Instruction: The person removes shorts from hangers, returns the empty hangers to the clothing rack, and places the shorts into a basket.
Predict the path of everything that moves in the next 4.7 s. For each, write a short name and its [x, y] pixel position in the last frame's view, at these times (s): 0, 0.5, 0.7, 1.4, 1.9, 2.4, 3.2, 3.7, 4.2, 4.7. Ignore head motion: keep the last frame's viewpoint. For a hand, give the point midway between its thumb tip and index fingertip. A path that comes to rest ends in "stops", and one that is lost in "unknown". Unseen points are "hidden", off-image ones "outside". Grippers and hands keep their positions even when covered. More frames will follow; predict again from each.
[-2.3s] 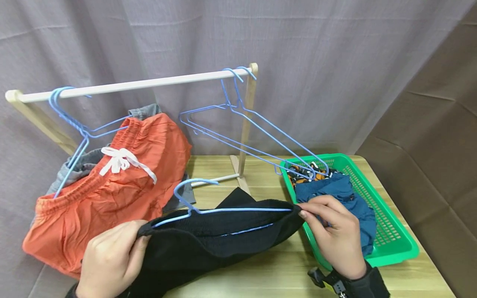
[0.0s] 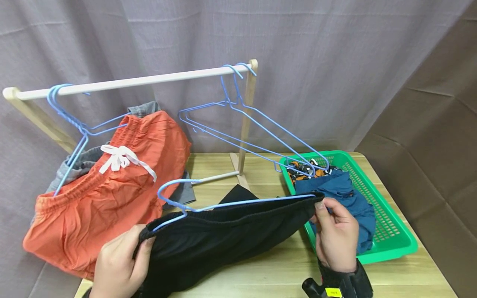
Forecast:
black shorts: [218, 237] [218, 236] [219, 236] [220, 236] [216, 245] [215, 247] [216, 249] stops
blue wire hanger: [190, 212] [188, 208] [190, 207] [190, 205] [194, 202] [198, 206] [202, 210] [208, 212] [215, 215] [250, 199]
left hand: [161, 234] [161, 232] [165, 232] [167, 232] [174, 230] [176, 232] [178, 235] [182, 236] [187, 236] [181, 235]
right hand: [322, 200] [316, 201] [317, 203] [312, 208] [292, 218] [282, 226] [288, 224] [328, 190] [312, 205] [341, 201]

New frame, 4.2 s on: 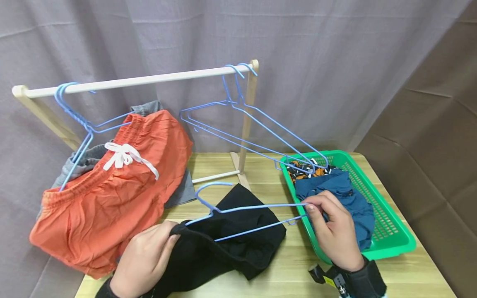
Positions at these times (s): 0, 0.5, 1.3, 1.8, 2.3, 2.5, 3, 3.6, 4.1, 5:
blue wire hanger: [216, 212] [250, 196] [289, 186] [304, 171] [281, 161] [269, 156] [249, 150] [220, 133] [220, 122] [221, 104]
left hand: [188, 232] [182, 230] [175, 229] [172, 227] [181, 223] [191, 225] [206, 235] [190, 240] [188, 246] [186, 247]
right hand: [311, 203] [340, 199] [381, 199] [394, 200] [382, 197] [369, 195] [341, 189] [304, 166] [296, 154] [290, 135]

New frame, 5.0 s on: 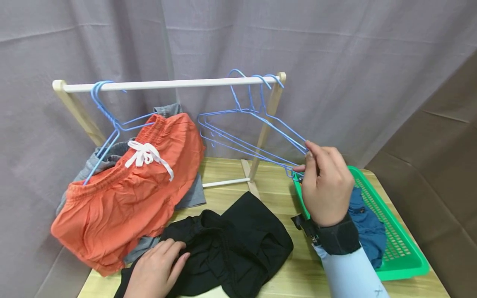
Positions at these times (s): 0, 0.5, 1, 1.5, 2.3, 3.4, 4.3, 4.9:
black shorts: [225, 249] [225, 249] [225, 249] [225, 249] [225, 249] [216, 255] [293, 253] hidden
right hand: [314, 147] [320, 151] [318, 168] [316, 205] [238, 240] [246, 249] [336, 245] unknown

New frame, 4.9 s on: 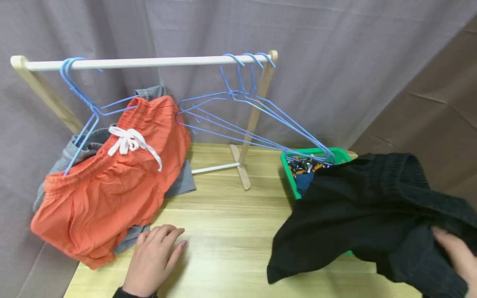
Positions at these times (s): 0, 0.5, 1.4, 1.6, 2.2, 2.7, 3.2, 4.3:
black shorts: hidden hidden [342, 188] [334, 192] [329, 197] [326, 201] [330, 198] [329, 193]

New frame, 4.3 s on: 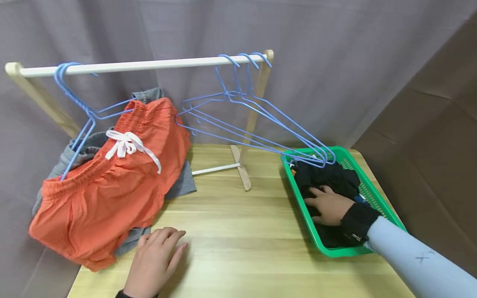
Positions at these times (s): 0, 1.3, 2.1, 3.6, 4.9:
orange shorts with white drawstring: [116, 178] [116, 178] [122, 178] [115, 180] [118, 194]
blue wire hanger: [95, 119] [95, 119] [95, 119] [82, 121] [97, 128]
left hand: [195, 237] [130, 224] [67, 198] [51, 199] [46, 214]
right hand: [314, 210] [298, 211] [275, 227] [267, 239] [267, 240]

